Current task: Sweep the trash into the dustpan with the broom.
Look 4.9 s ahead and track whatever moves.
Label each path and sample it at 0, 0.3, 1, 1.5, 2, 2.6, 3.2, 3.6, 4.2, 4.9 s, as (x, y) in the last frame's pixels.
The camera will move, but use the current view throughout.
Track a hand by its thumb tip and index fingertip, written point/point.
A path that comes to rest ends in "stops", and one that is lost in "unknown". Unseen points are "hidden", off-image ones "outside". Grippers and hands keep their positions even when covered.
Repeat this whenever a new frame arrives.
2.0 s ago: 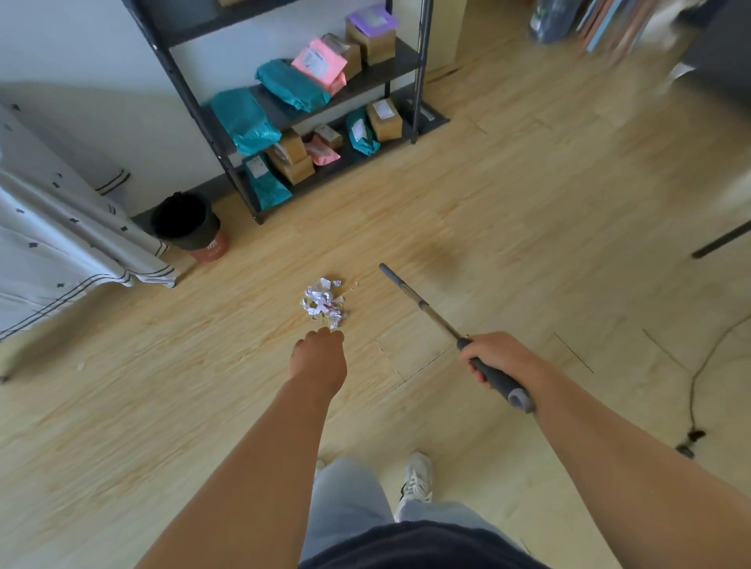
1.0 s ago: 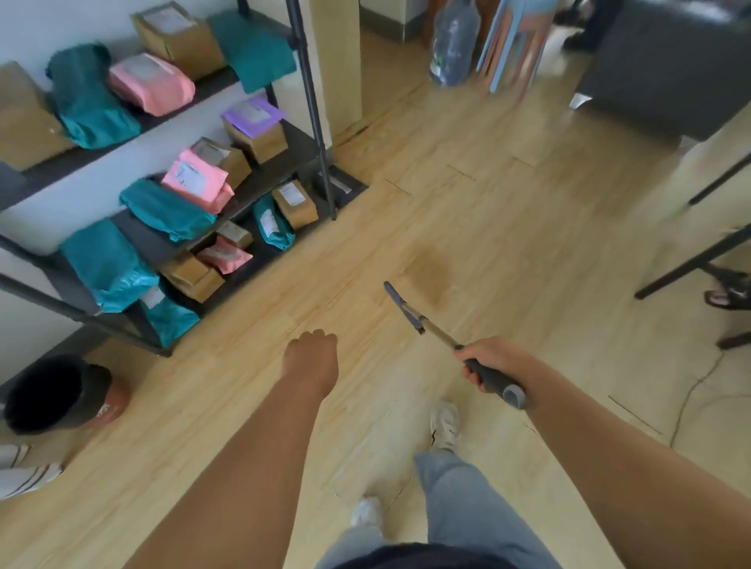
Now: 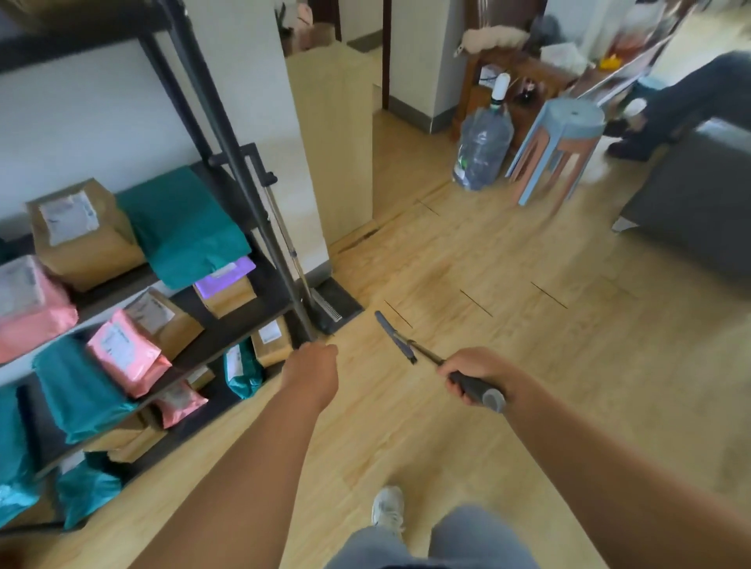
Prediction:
gray broom with metal shaft: (429, 355) (429, 268) (382, 181) (361, 170) (369, 173) (435, 187) (439, 291) (423, 465) outside outside
gray long-handled dustpan: (310, 291) (310, 291) (310, 291) (309, 199) (315, 196) (401, 229) (422, 359) outside outside outside
left hand: (322, 361)/(333, 355) (341, 274)/(346, 274) (298, 165)/(290, 140) (257, 159)/(236, 142) (289, 147)/(283, 141) (361, 173)/(344, 182) (343, 327)/(325, 347) outside outside outside
right hand: (442, 376)/(442, 378) (441, 281)/(442, 282) (396, 188)/(396, 186) (374, 180)/(374, 175) (381, 183)/(381, 177) (446, 197)/(448, 194) (456, 290)/(457, 288) (440, 458)/(449, 461) outside outside

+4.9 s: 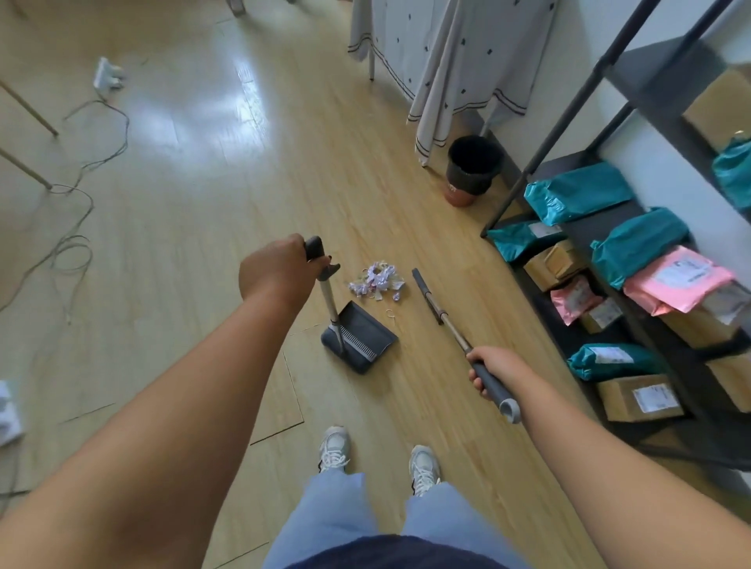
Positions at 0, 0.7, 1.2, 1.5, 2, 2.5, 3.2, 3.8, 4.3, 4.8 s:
gray broom with metal shaft: (458, 336) (420, 325) (432, 343) (442, 308) (407, 263) (402, 317) (419, 322) (372, 366) (321, 401) (374, 365)
gray long-handled dustpan: (339, 332) (326, 310) (327, 322) (315, 321) (316, 300) (312, 314) (297, 345) (235, 336) (221, 340) (216, 344)
pile of crumpled paper scraps: (378, 282) (358, 268) (345, 282) (343, 277) (344, 265) (330, 301) (323, 354) (241, 347) (221, 362) (221, 359)
left hand: (323, 253)/(296, 258) (318, 234)/(296, 238) (312, 248)/(291, 253) (295, 248)/(274, 257) (290, 231)/(267, 239) (292, 241)/(268, 246) (259, 266)/(233, 273) (209, 264)/(182, 272) (213, 265)/(190, 271) (185, 266)/(161, 270)
right hand: (470, 361)/(468, 369) (433, 350)/(431, 358) (469, 364)/(461, 362) (461, 328)/(459, 334) (418, 277)/(419, 283) (429, 329)/(425, 333) (447, 338)/(442, 338) (381, 395)/(379, 400) (347, 426)/(345, 420) (379, 392)/(378, 397)

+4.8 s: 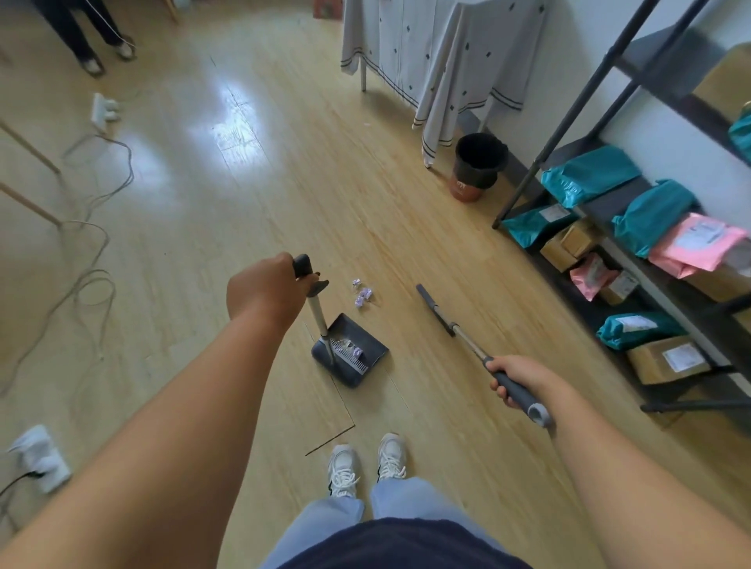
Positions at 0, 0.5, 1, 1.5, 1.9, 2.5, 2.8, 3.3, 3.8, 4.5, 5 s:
gray broom with metal shaft: (473, 345) (415, 304) (352, 323) (363, 347) (365, 338) (363, 361) (348, 377) (356, 368) (317, 380) (367, 265) (443, 152)
gray long-handled dustpan: (327, 343) (315, 311) (257, 303) (234, 323) (236, 328) (233, 345) (234, 354) (205, 374) (186, 379) (256, 239) (363, 92)
pile of crumpled paper scraps: (352, 352) (338, 316) (279, 307) (259, 333) (266, 332) (261, 353) (262, 360) (240, 380) (219, 387) (283, 249) (385, 99)
left hand: (311, 269)/(285, 275) (285, 246)/(261, 254) (244, 229)/(223, 234) (234, 248)/(215, 252) (217, 258)/(190, 265) (215, 270)/(192, 276) (214, 279)/(190, 285) (181, 292)/(156, 300) (185, 315)/(155, 325) (265, 193)/(235, 198) (362, 63)/(336, 70)
right hand: (486, 368)/(481, 374) (423, 319)/(421, 326) (368, 340)/(370, 343) (384, 366)/(382, 366) (372, 357)/(375, 360) (387, 382)/(384, 379) (369, 394)/(369, 395) (371, 388)/(373, 388) (343, 398)/(340, 399) (376, 292)/(376, 288) (447, 171)/(446, 179)

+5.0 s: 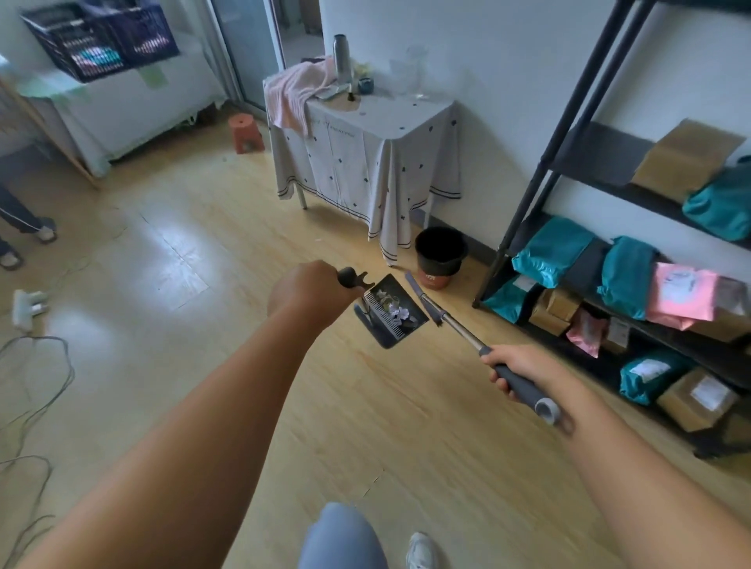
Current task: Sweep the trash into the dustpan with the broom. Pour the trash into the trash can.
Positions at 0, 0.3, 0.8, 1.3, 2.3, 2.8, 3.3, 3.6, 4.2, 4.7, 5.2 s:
gray broom with metal shaft: (467, 336) (460, 267) (466, 211) (472, 208) (437, 214) (439, 222) (439, 205) (436, 202) (449, 289) (479, 357) (498, 391)
gray long-handled dustpan: (370, 311) (372, 212) (397, 144) (412, 142) (396, 156) (394, 158) (393, 144) (363, 133) (371, 208) (427, 314) (461, 357)
pile of crumpled paper scraps: (395, 311) (392, 214) (409, 149) (424, 142) (401, 175) hidden hidden hidden hidden hidden hidden
left hand: (360, 283)/(332, 297) (366, 195)/(342, 203) (391, 132)/(365, 133) (400, 155)/(390, 161) (360, 175)/(375, 193) (355, 166)/(370, 185) (385, 136)/(381, 131) (391, 86)/(381, 77) (418, 152)/(403, 137) (469, 281)/(457, 269) (491, 328)/(478, 313)
right hand: (483, 361)/(480, 363) (474, 291)/(471, 287) (470, 231)/(471, 226) (478, 230)/(482, 226) (437, 239)/(440, 233) (439, 247)/(448, 240) (440, 227)/(445, 228) (446, 218)/(451, 225) (462, 298)/(475, 302) (514, 372)/(500, 363) (504, 389)/(513, 387)

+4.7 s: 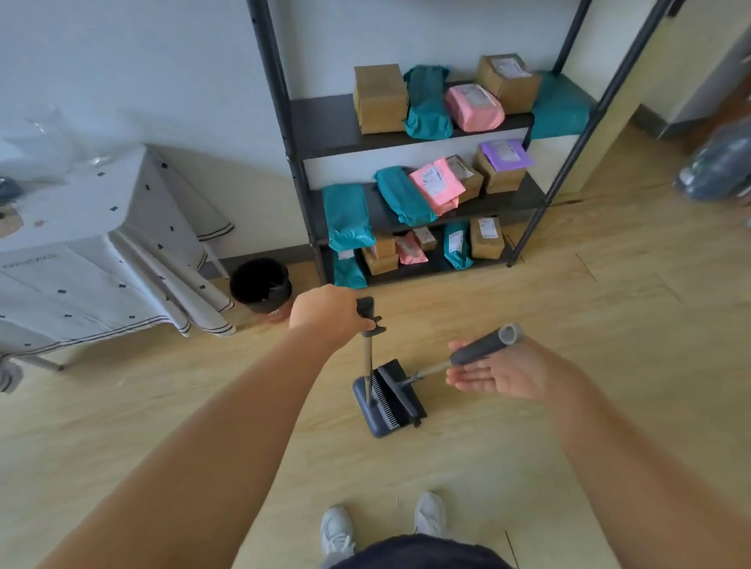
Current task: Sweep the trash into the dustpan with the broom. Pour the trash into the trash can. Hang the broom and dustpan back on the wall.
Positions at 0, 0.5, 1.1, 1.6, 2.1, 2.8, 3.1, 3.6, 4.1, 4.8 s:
gray broom with metal shaft: (437, 368) (455, 370) (509, 341) (704, 262) outside outside outside outside outside outside
gray long-handled dustpan: (368, 380) (426, 379) (456, 329) (679, 244) outside outside outside outside outside outside
left hand: (372, 320)/(352, 318) (417, 336)/(397, 334) (487, 272)/(473, 265) (709, 167)/(691, 160) outside outside outside outside outside outside
right hand: (470, 354)/(452, 357) (459, 365)/(458, 356) (521, 325)/(525, 337) (711, 235)/(723, 243) outside outside outside outside outside outside

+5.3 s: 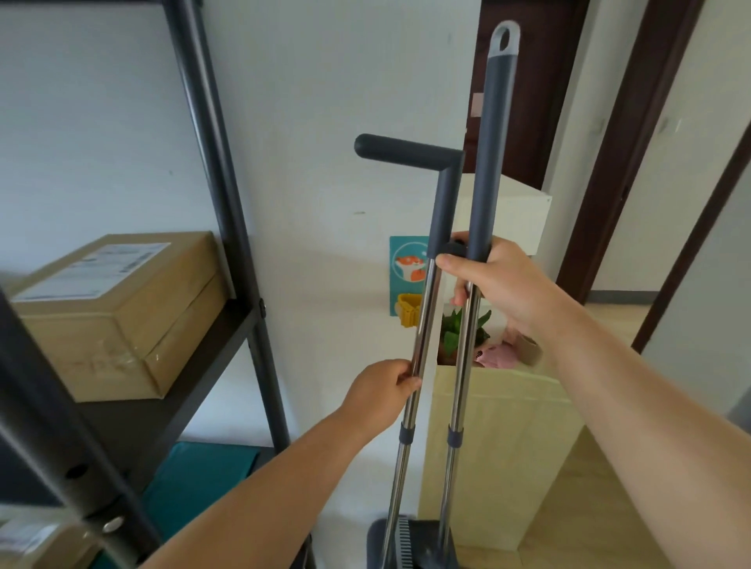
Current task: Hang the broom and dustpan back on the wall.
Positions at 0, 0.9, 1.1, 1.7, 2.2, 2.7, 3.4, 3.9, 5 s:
gray broom with metal shaft: (469, 323) (458, 301) (457, 298) (453, 298) (455, 302) (478, 292) (463, 245) (451, 245) (451, 256)
gray long-handled dustpan: (410, 413) (406, 391) (405, 389) (403, 385) (406, 383) (410, 374) stops
left hand: (419, 372)/(419, 376) (414, 355)/(414, 352) (413, 355)/(416, 354) (412, 351)/(413, 353) (414, 350)/(412, 352) (392, 308)/(390, 303) (421, 263)/(421, 252) (420, 265)/(422, 255) (422, 265)/(425, 259)
right hand: (437, 256)/(441, 246) (423, 230)/(433, 222) (422, 228)/(432, 219) (420, 226)/(429, 220) (420, 226)/(439, 230) (444, 225)/(466, 236) (452, 202)/(462, 163) (449, 205)/(452, 190) (438, 260)/(447, 207)

